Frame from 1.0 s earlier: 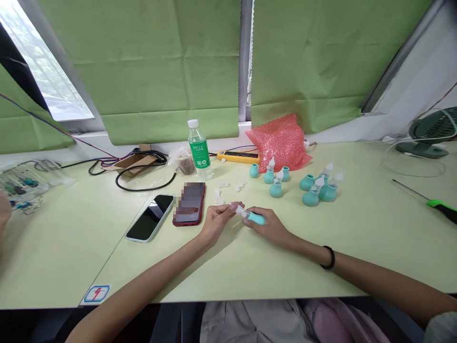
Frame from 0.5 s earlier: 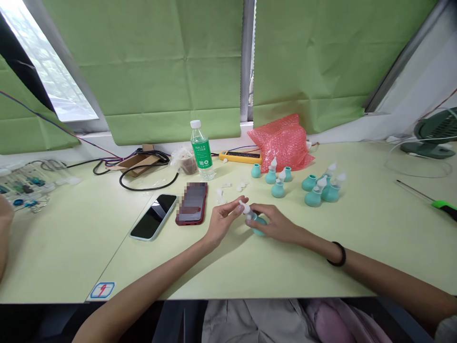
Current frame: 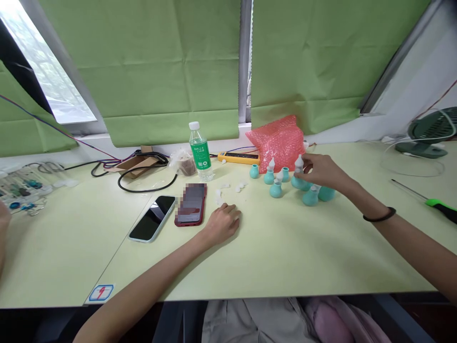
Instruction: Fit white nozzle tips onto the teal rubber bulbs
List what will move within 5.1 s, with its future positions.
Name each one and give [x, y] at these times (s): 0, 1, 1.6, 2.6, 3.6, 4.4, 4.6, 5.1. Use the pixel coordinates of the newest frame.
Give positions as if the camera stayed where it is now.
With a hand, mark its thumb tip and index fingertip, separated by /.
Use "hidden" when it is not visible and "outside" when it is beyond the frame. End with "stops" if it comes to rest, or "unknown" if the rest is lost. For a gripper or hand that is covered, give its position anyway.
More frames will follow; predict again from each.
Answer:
white pointed nozzle tip: [299, 161] [301, 172] stops
translucent white nozzle base: [219, 201] [219, 201] [224, 205] [241, 211] stops
left hand: [238, 220]/[240, 218] [240, 221]/[242, 211] [239, 223]/[239, 213] [244, 217]/[243, 203] [242, 215]/[240, 210] [242, 217]/[243, 209] stops
right hand: [296, 174]/[301, 171] [261, 176]/[256, 170] [242, 198]/[236, 191] [249, 205]/[251, 202] [249, 209]/[247, 208] [246, 209]/[242, 210] [246, 209]/[242, 211] [247, 209]/[245, 213]

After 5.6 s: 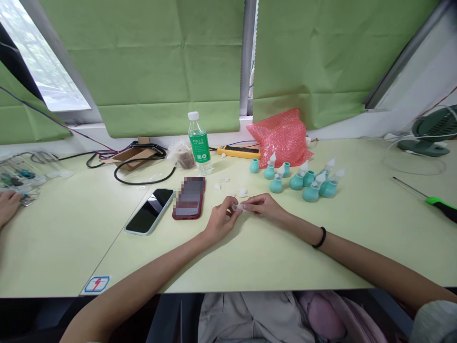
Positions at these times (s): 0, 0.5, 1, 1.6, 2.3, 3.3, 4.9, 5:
right hand: [244, 206]/[240, 205] [246, 206]/[241, 202] [247, 213]/[241, 202] [247, 214]/[242, 202] [247, 212]/[242, 202] [252, 201]/[249, 193] [289, 168]/[287, 163] unknown

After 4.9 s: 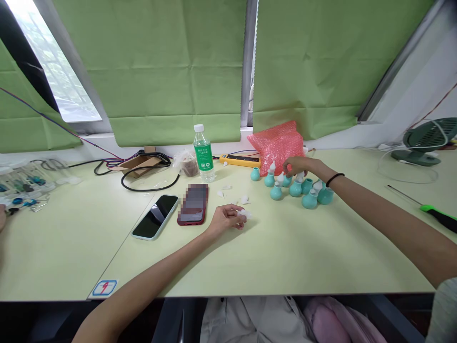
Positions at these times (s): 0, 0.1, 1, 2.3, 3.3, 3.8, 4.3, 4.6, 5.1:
teal rubber bulb: [287, 178] [285, 181] [253, 214] [258, 218] [261, 223] [259, 225] [259, 222] [261, 218] [261, 215]
translucent white nozzle base: [243, 214] [243, 215] [238, 207] [246, 216] [253, 226] [249, 226] [249, 222] [250, 214] [249, 211]
white pointed nozzle tip: [221, 193] [221, 193] [221, 193] [221, 193] [221, 193] [221, 193] [223, 194] [224, 194] [240, 205]
left hand: [248, 219]/[245, 213] [248, 219]/[244, 212] [239, 210]/[238, 205] [248, 217]/[250, 215] [251, 233]/[258, 224] [245, 225]/[254, 211] [221, 203]/[232, 191] [227, 203]/[234, 199] [240, 208]/[242, 201]

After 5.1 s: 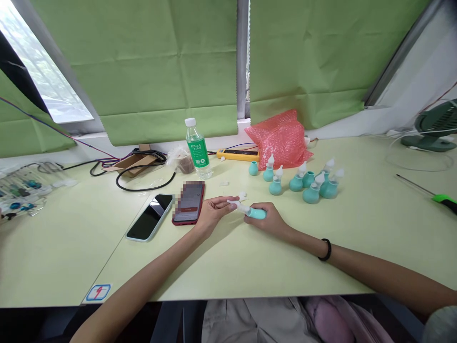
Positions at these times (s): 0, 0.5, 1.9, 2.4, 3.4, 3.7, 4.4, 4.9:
teal rubber bulb: [258, 213] [256, 215] [259, 222] [254, 174] [251, 181] stops
translucent white nozzle base: [245, 210] [244, 210] [244, 211] [255, 164] [253, 173] stops
white pointed nozzle tip: [235, 203] [235, 205] [235, 207] [255, 160] [254, 166] stops
translucent white nozzle base: hidden hidden hidden [231, 200] [236, 215] [237, 220] [239, 217] [241, 216]
left hand: [235, 207]/[237, 199] [235, 208]/[237, 201] [238, 211]/[240, 202] [231, 208]/[234, 198] [238, 223]/[243, 215] [240, 223]/[239, 216] [239, 222]/[241, 216] [241, 219]/[240, 215]
right hand: [246, 219]/[250, 220] [245, 220]/[253, 223] [244, 218]/[244, 221] [253, 170]/[252, 164] [226, 194]/[223, 197] [226, 195]/[222, 191] [231, 199]/[229, 199] [248, 204]/[244, 204]

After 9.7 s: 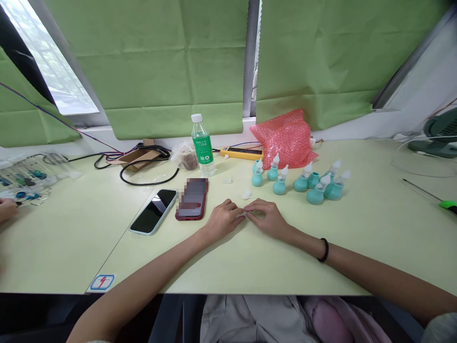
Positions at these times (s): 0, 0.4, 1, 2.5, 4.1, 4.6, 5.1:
teal rubber bulb: [313, 180] [313, 180] [313, 180] [313, 180] hidden [255, 213] [257, 204]
translucent white nozzle base: [243, 213] [244, 213] [242, 211] [241, 212] [244, 214] [233, 200] [242, 201]
left hand: [244, 217]/[245, 215] [243, 217]/[244, 214] [244, 215]/[241, 208] [243, 215]/[242, 210] [243, 218]/[246, 210] [237, 204]/[237, 195] [243, 208]/[246, 196]

